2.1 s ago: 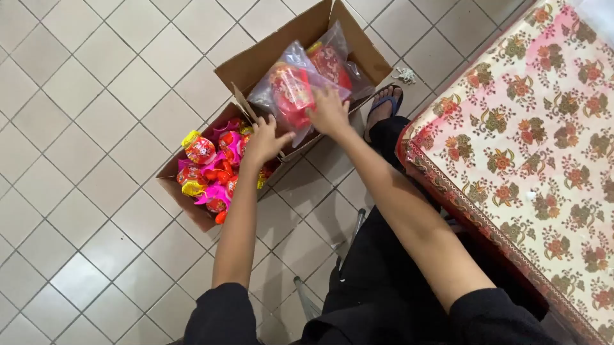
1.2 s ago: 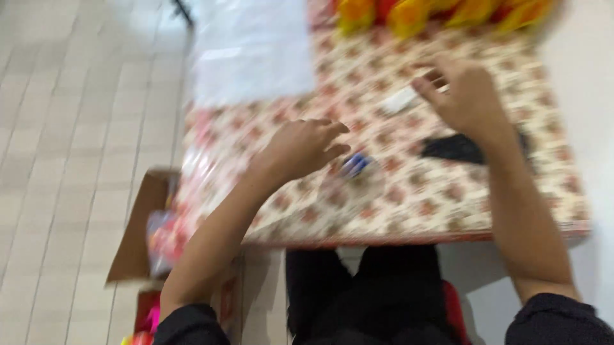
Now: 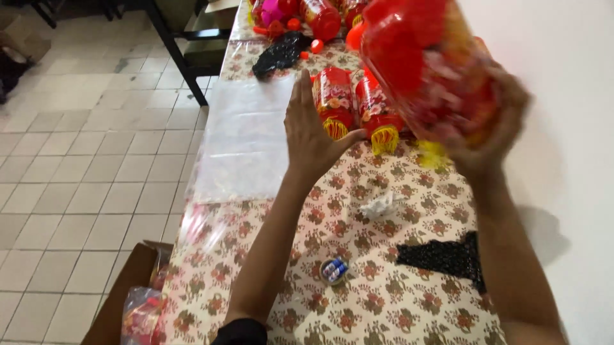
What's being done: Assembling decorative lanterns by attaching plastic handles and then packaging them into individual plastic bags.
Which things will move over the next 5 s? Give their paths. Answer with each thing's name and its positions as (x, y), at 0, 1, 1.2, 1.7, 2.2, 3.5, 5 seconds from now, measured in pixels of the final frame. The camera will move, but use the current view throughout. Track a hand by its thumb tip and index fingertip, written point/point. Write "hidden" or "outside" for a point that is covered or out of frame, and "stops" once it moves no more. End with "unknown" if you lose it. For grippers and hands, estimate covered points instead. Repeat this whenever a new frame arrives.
red printed lantern with yellow tassel: (432, 69) (413, 175) (408, 178) (407, 191) stops
orange plastic handle tube: hidden (307, 226) (322, 234) (331, 246) (335, 251) (332, 247) (322, 232)
orange handle cap with wire: hidden (320, 221) (335, 232) (348, 246) (351, 251) (352, 246) (345, 253)
left hand: (365, 132)/(307, 78) (316, 231)/(320, 217) (320, 240)/(323, 230) (337, 252)/(341, 239) (341, 258)/(339, 238) (339, 257)/(334, 242) (333, 244)/(329, 228)
right hand: (443, 116)/(489, 76) (456, 168)/(451, 158) (457, 173)/(457, 165) (345, 252)/(351, 236) (350, 251)/(353, 239) (350, 251)/(351, 238) (354, 244)/(348, 239)

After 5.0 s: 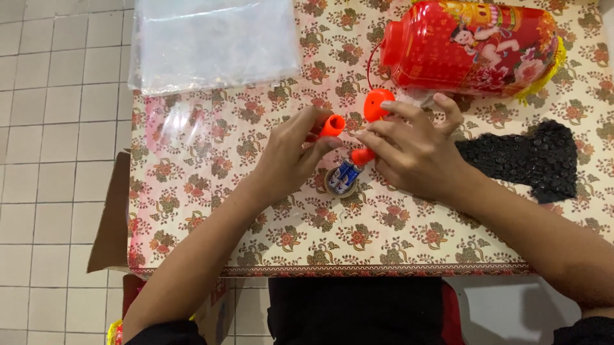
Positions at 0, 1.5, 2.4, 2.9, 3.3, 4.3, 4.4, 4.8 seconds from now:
orange plastic handle tube: (328, 128) (343, 151) (353, 156) (328, 130) (348, 150) (342, 157) (343, 158) (348, 159)
orange handle cap with wire: (362, 156) (364, 173) (364, 173) (364, 173) (378, 150) (378, 160) (381, 160) (387, 160)
blue and white battery: (347, 180) (369, 152) (367, 160) (346, 127) (363, 151) hidden hidden hidden
left hand: (344, 144)/(338, 122) (349, 160)/(354, 138) (356, 171)/(360, 146) (339, 139)/(338, 118) (349, 159)/(353, 140) (357, 168)/(357, 149) (359, 165)/(362, 148) (360, 174)/(341, 149)
right hand: (374, 144)/(366, 137) (379, 153)/(379, 150) (380, 179)/(377, 169) (371, 171)/(355, 173) (381, 153)/(386, 149) (370, 165)/(377, 157) stops

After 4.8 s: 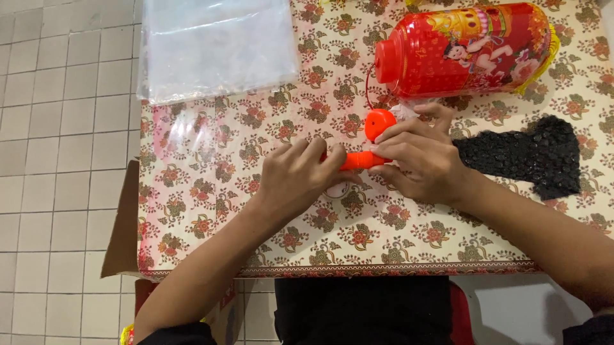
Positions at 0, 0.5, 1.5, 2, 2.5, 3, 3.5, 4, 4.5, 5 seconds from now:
red printed lantern with yellow tassel: (466, 52) (466, 52) (466, 52) (466, 52) (466, 52) (466, 52) (466, 52) (466, 52) (458, 40) (400, 80)
orange plastic handle tube: (345, 161) (344, 159) (338, 153) (340, 151) (338, 149) (341, 151) (344, 153) (346, 146) (306, 106) (288, 94)
orange handle cap with wire: (375, 159) (375, 157) (373, 153) (375, 149) (374, 148) (376, 147) (373, 154) (381, 143) (311, 79) (287, 67)
left hand: (357, 175)/(339, 151) (355, 173)/(345, 139) (350, 164)/(337, 144) (350, 162)/(341, 143) (348, 159)/(339, 139) (344, 159)/(333, 147) (353, 165)/(343, 149) (346, 151)/(342, 136) (318, 120)/(318, 110) (274, 102)/(307, 94)
right hand: (365, 167)/(376, 157) (369, 166)/(377, 154) (367, 158)/(373, 145) (370, 154)/(377, 143) (371, 153)/(378, 142) (373, 152)/(379, 143) (370, 164)/(376, 150) (381, 154)/(388, 132) (442, 99)/(487, 3) (464, 99)/(410, 62)

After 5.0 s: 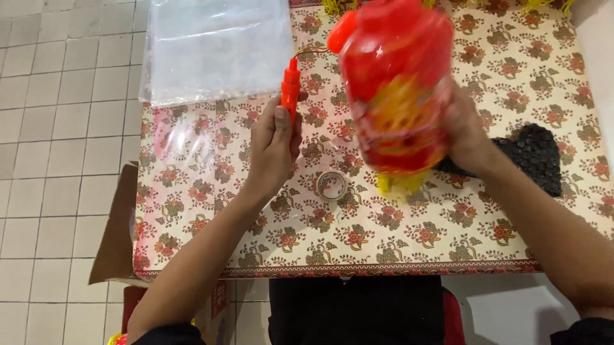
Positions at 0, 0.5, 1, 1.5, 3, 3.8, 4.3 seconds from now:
red printed lantern with yellow tassel: (395, 86) (384, 97) (380, 102) (384, 97) (462, 38) (469, 63) (469, 63)
orange plastic handle tube: (290, 98) (292, 107) (291, 115) (297, 111) (307, 128) (345, 158) (346, 160)
orange handle cap with wire: (293, 70) (297, 82) (296, 91) (302, 75) (333, 120) (371, 157) (372, 159)
left hand: (277, 105)/(307, 99) (273, 105)/(305, 127) (270, 105)/(303, 141) (296, 118)/(311, 89) (320, 138)/(314, 121) (353, 167)/(363, 154) (356, 169)/(352, 140)
right hand: (453, 104)/(404, 72) (417, 140)/(408, 77) (411, 144)/(406, 77) (416, 134)/(405, 75) (452, 76)/(491, 18) (366, 168)/(373, 147) (366, 172)/(378, 148)

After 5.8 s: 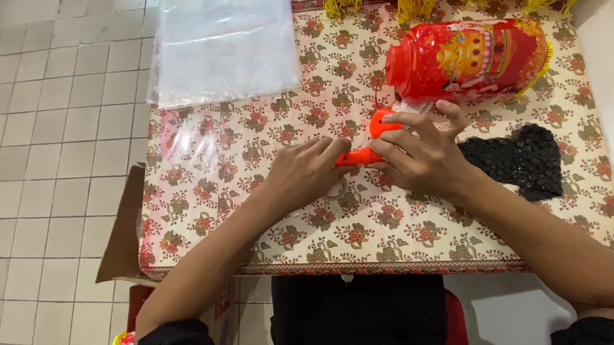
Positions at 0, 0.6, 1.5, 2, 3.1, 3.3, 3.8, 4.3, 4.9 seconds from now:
orange plastic handle tube: (345, 158) (346, 160) (342, 146) (348, 160) (332, 140) (336, 144) (324, 143) (298, 120) (317, 124)
orange handle cap with wire: (372, 155) (371, 158) (371, 148) hidden (357, 168) stops
blue and white battery: hidden hidden hidden hidden hidden hidden hidden (360, 147) (337, 178)
blue and white battery: hidden hidden (353, 145) (361, 163) (331, 181) (328, 182) (328, 187) stops
left hand: (352, 172)/(346, 149) (356, 174)/(345, 153) (348, 155)/(342, 143) (353, 171)/(352, 154) (340, 150)/(335, 133) (343, 152)/(339, 138) (344, 151)/(354, 155) (321, 119)/(318, 106) (324, 131)/(323, 113)
right hand: (370, 164)/(378, 143) (371, 161)/(376, 146) (371, 154)/(373, 135) (365, 167)/(369, 150) (360, 183)/(350, 189) (355, 186)/(346, 188) (364, 165)/(358, 152) (369, 159)/(365, 146) (357, 187)/(353, 177)

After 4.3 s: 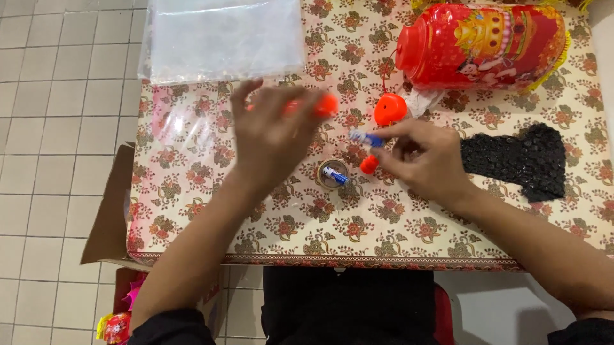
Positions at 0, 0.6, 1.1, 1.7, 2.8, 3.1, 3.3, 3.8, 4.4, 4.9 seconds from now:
orange plastic handle tube: (302, 106) (323, 112) (328, 119) (351, 145) (351, 151) (352, 140) (349, 141) (345, 140) (344, 140) (348, 146)
orange handle cap with wire: (369, 164) (369, 164) (375, 167) (377, 149) (380, 153) (384, 144) stops
blue and white battery: (366, 139) (341, 170) stops
left hand: (327, 107)/(325, 93) (329, 119)/(330, 100) (333, 122)/(334, 107) (351, 150)/(355, 137) (365, 164)/(351, 141) (352, 148)/(359, 126) (353, 145)/(358, 126) (351, 146)/(343, 130) (352, 147)/(343, 130) (362, 157)/(351, 135)
right hand: (374, 152)/(371, 138) (359, 180)/(356, 170) (384, 167)/(376, 153) (378, 158)/(374, 140) (375, 162)/(374, 144) (381, 155)/(383, 134) (379, 153)/(382, 132) (378, 150)/(383, 130) (383, 152)/(386, 131) (379, 155)/(388, 133)

